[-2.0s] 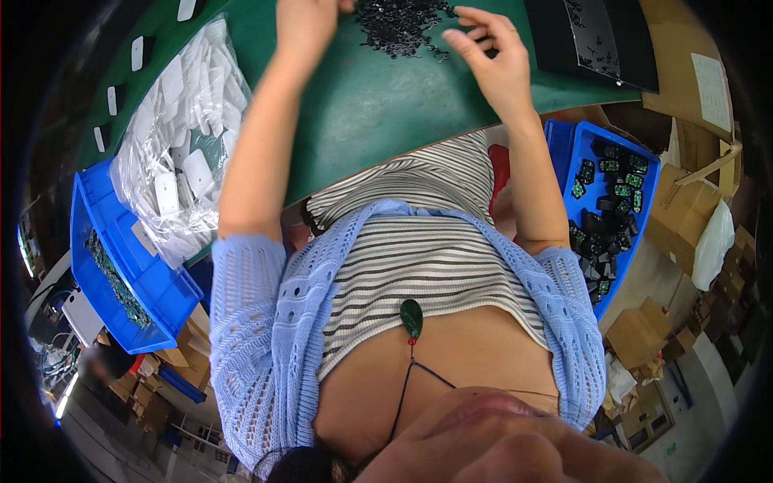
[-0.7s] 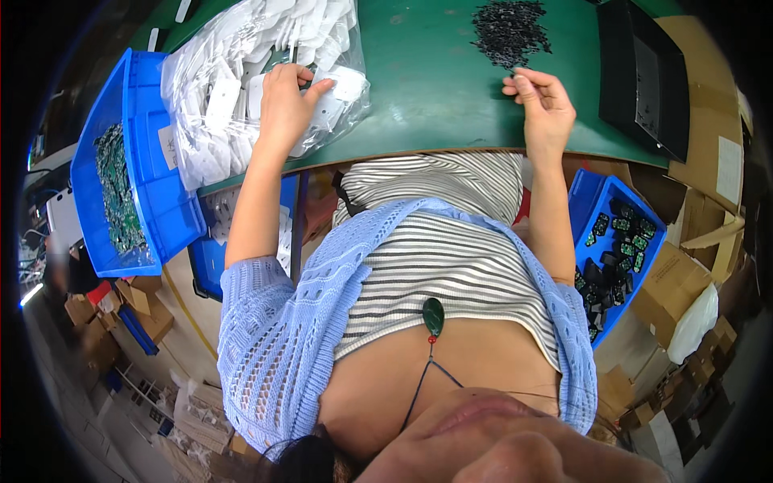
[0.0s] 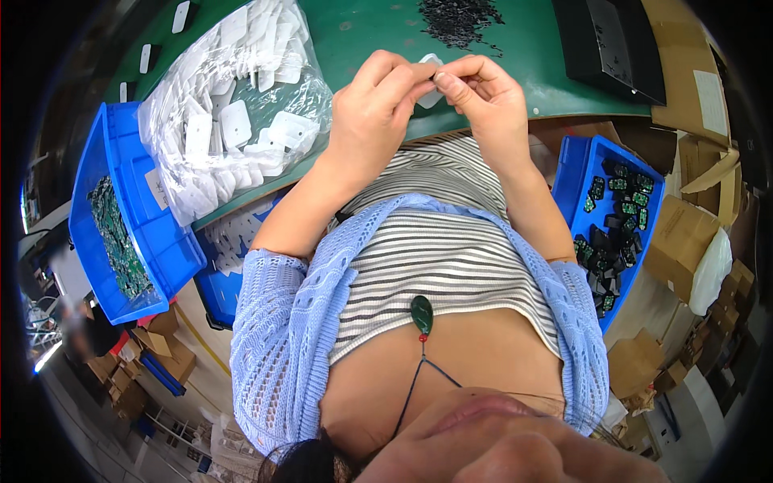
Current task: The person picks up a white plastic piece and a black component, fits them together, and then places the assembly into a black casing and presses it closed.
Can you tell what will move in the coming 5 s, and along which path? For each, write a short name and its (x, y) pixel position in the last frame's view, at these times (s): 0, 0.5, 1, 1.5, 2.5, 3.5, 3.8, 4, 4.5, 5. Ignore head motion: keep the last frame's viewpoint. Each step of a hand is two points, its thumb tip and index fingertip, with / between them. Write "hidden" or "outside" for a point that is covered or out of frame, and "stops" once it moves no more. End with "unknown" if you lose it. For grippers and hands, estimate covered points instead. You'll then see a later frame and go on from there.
white plastic cover: (429, 80) (444, 68) (448, 77) (461, 105) (361, 55) (392, 78) hidden hidden hidden hidden
black casing: hidden hidden hidden hidden (593, 206) (419, 73) (410, 77) (414, 79) hidden hidden
left hand: (425, 82)/(432, 68) (427, 81)/(428, 71) (438, 85)/(434, 81) (444, 110)/(444, 105) (370, 48)/(344, 29) (384, 81)/(397, 55) (382, 92)/(400, 68) (395, 97)/(402, 66) outside outside
right hand: (441, 78)/(438, 70) (456, 80)/(466, 76) (458, 87)/(471, 77) (466, 119)/(473, 105) (580, 200)/(598, 201) (441, 87)/(431, 64) (425, 90)/(413, 71) (427, 85)/(414, 64) (493, 47)/(501, 35) (489, 50)/(494, 48)

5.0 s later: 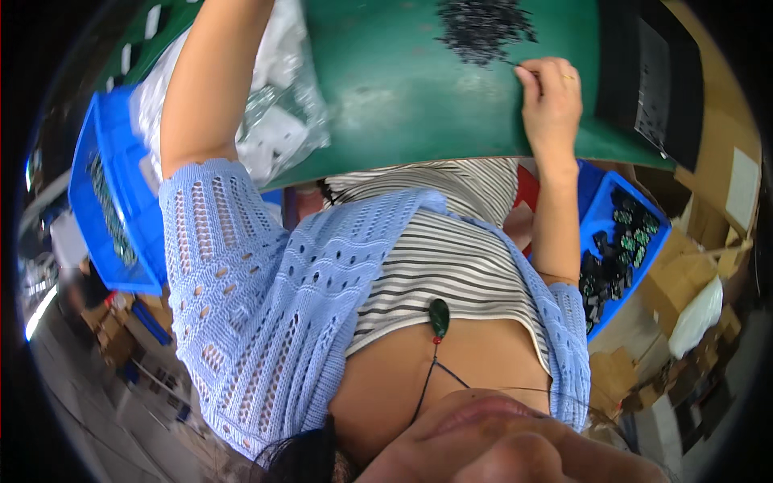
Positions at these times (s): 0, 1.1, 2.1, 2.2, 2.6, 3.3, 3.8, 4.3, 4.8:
white plastic cover: hidden (296, 86) (468, 100) (467, 100) (474, 110) (374, 41) (382, 41) (444, 94) (436, 112)
small black plastic component: (513, 64) (451, 86) (458, 103) (459, 107) (467, 110) (370, 36) (380, 40) (449, 95) hidden
black casing: hidden hidden hidden hidden hidden hidden (605, 196) (530, 108) (448, 97)
left hand: outside (295, 88)/(295, 60) (451, 109)/(451, 104) (455, 113)/(452, 106) (458, 117)/(458, 109) (369, 17)/(371, 15) (402, 54)/(386, 10) (430, 103)/(447, 72) (412, 92)/(441, 75)
right hand: (520, 68)/(527, 67) (462, 90)/(466, 69) (466, 113)/(477, 113) (466, 111)/(474, 112) (479, 120)/(500, 103) (610, 212)/(619, 207) (605, 199)/(619, 195) (527, 130)/(538, 102) (466, 117)/(455, 96)

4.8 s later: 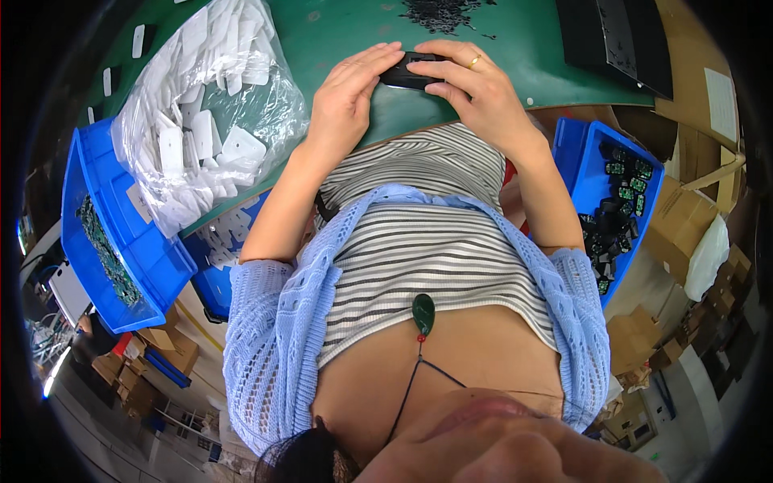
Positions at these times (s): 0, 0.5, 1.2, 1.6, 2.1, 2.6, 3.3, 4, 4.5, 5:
white plastic cover: hidden hidden hidden hidden hidden hidden hidden (424, 70) (433, 54) (425, 65)
small black plastic component: hidden hidden hidden hidden hidden (469, 19) (476, 15) (434, 65) (429, 66) (423, 69)
left hand: (375, 74)/(399, 51) (384, 90)/(408, 59) outside outside (225, 70)/(218, 74) (258, 127)/(245, 97) (217, 106)/(216, 94) (424, 71)/(434, 62) (422, 75)/(420, 52) (414, 74)/(411, 68)
right hand: (432, 87)/(417, 67) (441, 89)/(419, 71) (487, 49)/(483, 43) (471, 61)/(471, 50) (456, 23)/(462, 20) (474, 16)/(478, 15) (485, 19)/(478, 9) (442, 67)/(447, 51) (442, 70)/(453, 70) (438, 75)/(458, 65)

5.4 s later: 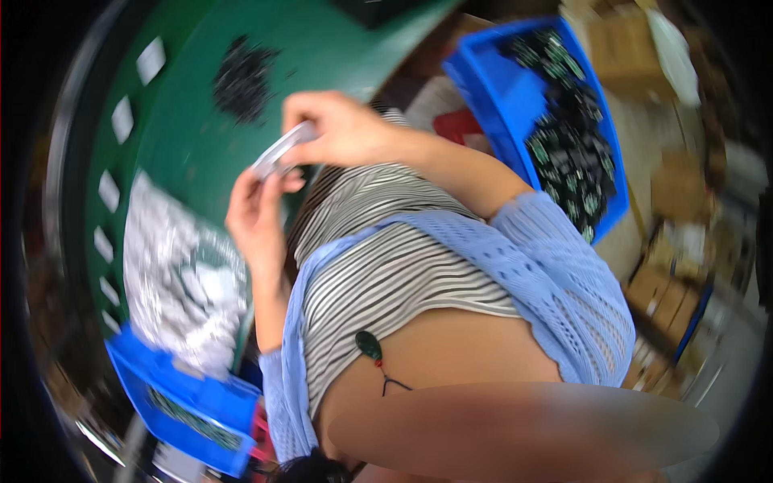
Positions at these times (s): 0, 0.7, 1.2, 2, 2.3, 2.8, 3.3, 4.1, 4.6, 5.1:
white plastic cover: (283, 150) (201, 195) (211, 177) (286, 142) (290, 142) (278, 161) hidden hidden hidden hidden
small black plastic component: (233, 173) (196, 194) (209, 178) (291, 138) (295, 136) hidden hidden hidden hidden hidden
black casing: hidden (494, 51) (484, 40) (349, 54) (339, 60) (285, 139) (287, 143) hidden hidden hidden
left hand: (275, 171)/(272, 156) (186, 183)/(183, 183) (230, 167)/(193, 166) (287, 162)/(266, 137) (290, 158)/(270, 133) (266, 164)/(255, 137) (281, 174)/(273, 145) (172, 31)/(183, 35) (140, 234)/(150, 239) (207, 279)/(184, 256)
right hand: (286, 158)/(293, 137) (482, 53)/(503, 47) (467, 46)/(479, 33) (359, 69)/(345, 36) (360, 68)/(340, 46) (310, 132)/(290, 130) (312, 135)/(290, 142) (285, 87)/(278, 59) (269, 76)/(263, 72) (266, 89)/(259, 85)

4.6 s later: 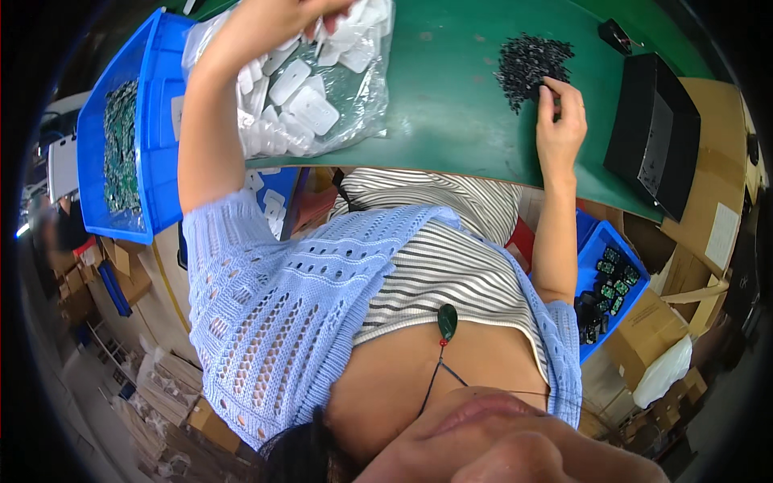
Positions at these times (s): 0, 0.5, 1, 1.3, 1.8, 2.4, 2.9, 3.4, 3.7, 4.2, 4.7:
white plastic cover: hidden hidden hidden hidden (429, 100) (488, 143) (504, 126) (497, 144) (500, 142) (384, 40) (390, 46)
small black plastic component: hidden (529, 96) (520, 101) (514, 102) (464, 106) (494, 132) (491, 131) (491, 135) (491, 138) (385, 35) (389, 44)
left hand: outside/(342, 5) (296, 83)/(314, 48) (272, 81)/(289, 65) (271, 83)/(278, 65) (419, 101)/(431, 83) (487, 136)/(492, 129) (488, 137)/(488, 130) (485, 145)/(486, 141) (485, 142)/(494, 134) (390, 15)/(391, 18) (404, 55)/(391, 27)
right hand: (543, 88)/(545, 81) (536, 93)/(538, 84) (526, 105)/(523, 93) (518, 108)/(516, 96) (478, 112)/(482, 94) (504, 139)/(513, 138) (500, 138)/(507, 144) (492, 151)/(506, 140) (498, 153)/(509, 142) (599, 310)/(608, 310) (565, 322)/(573, 322)

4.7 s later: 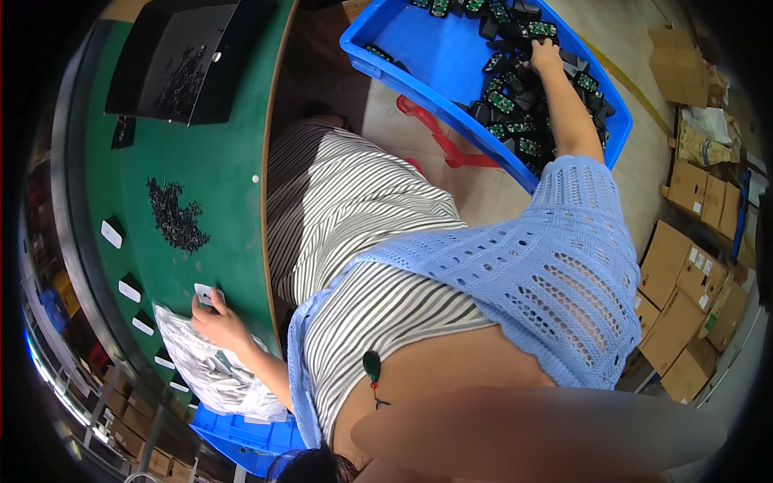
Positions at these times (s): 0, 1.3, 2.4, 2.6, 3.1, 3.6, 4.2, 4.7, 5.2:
white plastic cover: (208, 295) (247, 270) hidden hidden hidden hidden hidden hidden hidden
white plastic cover: hidden hidden hidden hidden hidden hidden hidden (208, 319) (218, 258)
small black plastic component: hidden hidden hidden hidden hidden hidden (202, 173) (190, 195) (210, 261)
left hand: (211, 286)/(195, 293) (241, 272)/(223, 259) (262, 273)/(236, 262) (253, 260)/(228, 258) (115, 183)/(124, 181) (98, 270)/(118, 278) (244, 349)/(223, 339) (207, 327)/(198, 323) (214, 258)/(205, 256)
right hand: (533, 53)/(535, 42) (254, 245)/(231, 251) (260, 246)/(236, 259) (239, 258)/(216, 269) (224, 191)/(219, 187) (210, 195)/(205, 187) (201, 168)/(203, 164) (189, 189)/(186, 188) (212, 260)/(201, 261)

